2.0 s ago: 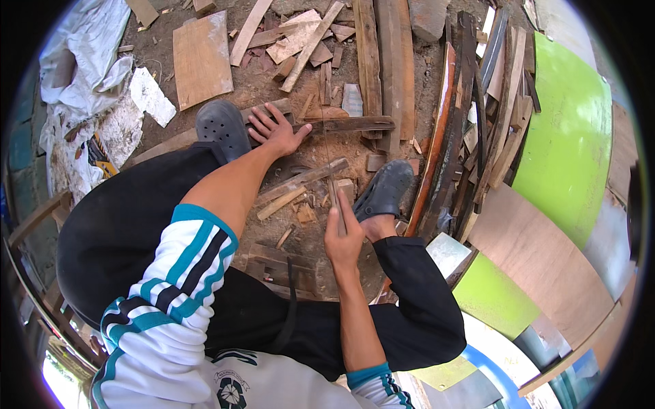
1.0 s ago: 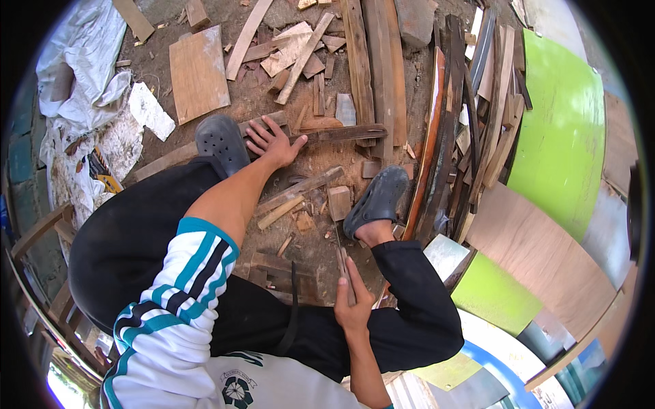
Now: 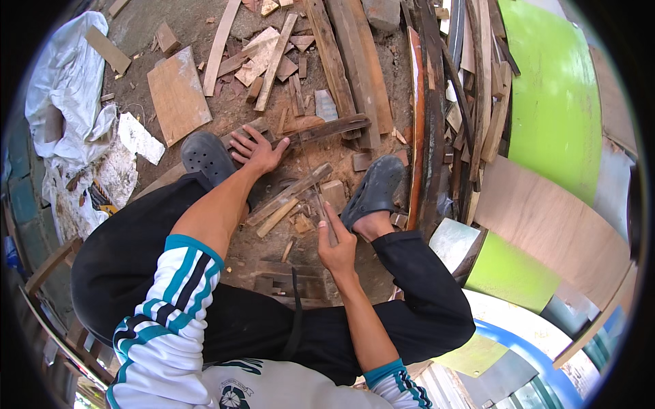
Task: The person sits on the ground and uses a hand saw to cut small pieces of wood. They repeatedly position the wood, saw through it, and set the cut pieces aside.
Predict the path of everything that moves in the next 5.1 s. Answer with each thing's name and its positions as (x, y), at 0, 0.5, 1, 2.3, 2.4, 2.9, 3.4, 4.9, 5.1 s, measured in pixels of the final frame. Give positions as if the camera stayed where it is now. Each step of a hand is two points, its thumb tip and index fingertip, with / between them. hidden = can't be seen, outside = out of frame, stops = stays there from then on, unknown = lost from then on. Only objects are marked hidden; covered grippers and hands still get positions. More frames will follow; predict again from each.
hand saw with wooden handle: (312, 182) (325, 215) (324, 205) (322, 201) (328, 228) (316, 177) (315, 181) (397, 273) (393, 261)
right hand: (327, 230)/(330, 211) (336, 257)/(341, 237) (331, 245)/(335, 224) (335, 249)/(339, 227) (338, 257)/(342, 236) (327, 227)/(331, 208) (321, 218)/(328, 199) (368, 327)/(384, 294) (358, 329)/(375, 294)

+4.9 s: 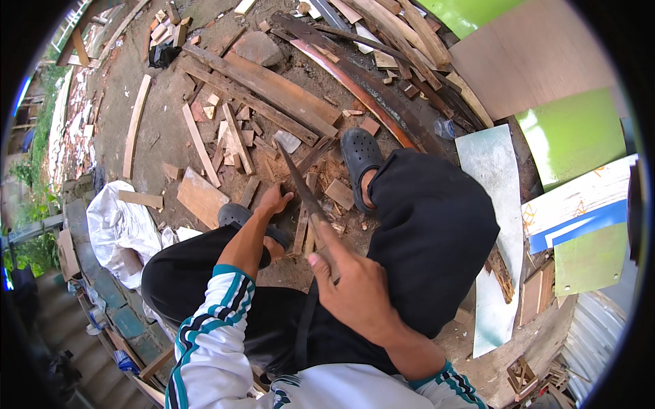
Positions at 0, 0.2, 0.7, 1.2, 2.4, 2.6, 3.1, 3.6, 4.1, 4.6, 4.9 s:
hand saw with wooden handle: (307, 199) (286, 192) (315, 196) (306, 207) (300, 214) (299, 214) (303, 211) (302, 212) (299, 208) (306, 214) (300, 207)
dark wooden strip: (297, 174) (298, 177) (275, 172) (284, 175) stops
left hand: (292, 195)/(280, 184) (293, 198)/(282, 186) (276, 188)/(268, 179) (284, 179)/(279, 176) (287, 171)/(280, 174) (288, 172)/(281, 176) (287, 172)/(279, 177) (287, 173)/(274, 176) (285, 171)/(269, 173) (285, 171)/(268, 174) unknown
right hand: (314, 258)/(323, 225) (303, 262)/(309, 228) (328, 243)/(336, 214) (325, 233)/(327, 212) (322, 253)/(321, 229) (324, 254)/(321, 232) (325, 241)/(323, 221) (324, 241)/(321, 221) (315, 231)/(313, 210) (329, 245)/(323, 223) (320, 235)/(316, 213)

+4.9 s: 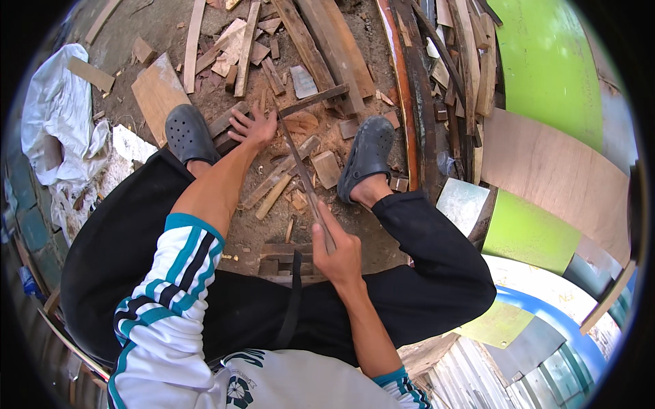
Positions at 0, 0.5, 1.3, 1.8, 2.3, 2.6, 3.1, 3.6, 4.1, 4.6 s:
hand saw with wooden handle: (305, 182) (295, 159) (303, 168) (301, 167) (297, 159) (294, 151) (299, 152) (301, 168) (297, 170) (325, 163)
dark wooden strip: (276, 114) (275, 113) (271, 121) (273, 119) (275, 118) (273, 119) (270, 120) (273, 128) (278, 124) (280, 125)
right hand: (317, 226)/(323, 200) (307, 204)/(311, 181) (312, 197)/(317, 177) (313, 204)/(317, 181) (303, 191)/(309, 167) (305, 182)/(311, 162) (313, 179)/(320, 160) (307, 200)/(314, 182) (306, 202)/(313, 178) (340, 205)/(348, 181)

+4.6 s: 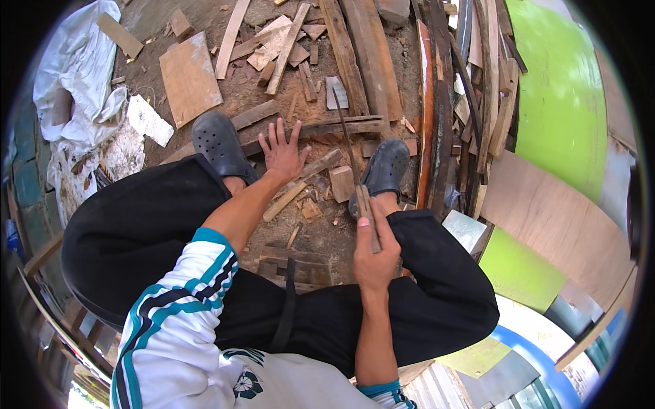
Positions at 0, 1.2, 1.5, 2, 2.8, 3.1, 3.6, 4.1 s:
hand saw with wooden handle: (356, 179) (428, 216) (423, 212) (425, 230) (417, 204) (407, 199) (404, 185) (383, 190)
dark wooden strip: (305, 131) (357, 219) (315, 238) (327, 234) (260, 155) (267, 154) (262, 110) (251, 118)
short dark wooden offcut: hidden hidden (433, 225) (429, 176) (420, 128) stops
left hand: (308, 148)/(297, 121) (374, 246)/(378, 203) (349, 287)/(366, 253) (367, 273)/(363, 229) (312, 163)/(320, 132) (302, 156)/(316, 130) (298, 111)/(312, 88) (269, 118)/(276, 93)
right hand: (365, 221)/(374, 200) (463, 250)/(434, 220) (458, 255)/(431, 251) (463, 246)/(429, 218) (413, 248)/(435, 217) (404, 245)/(425, 214) (401, 240)/(422, 209) (381, 242)/(404, 206)

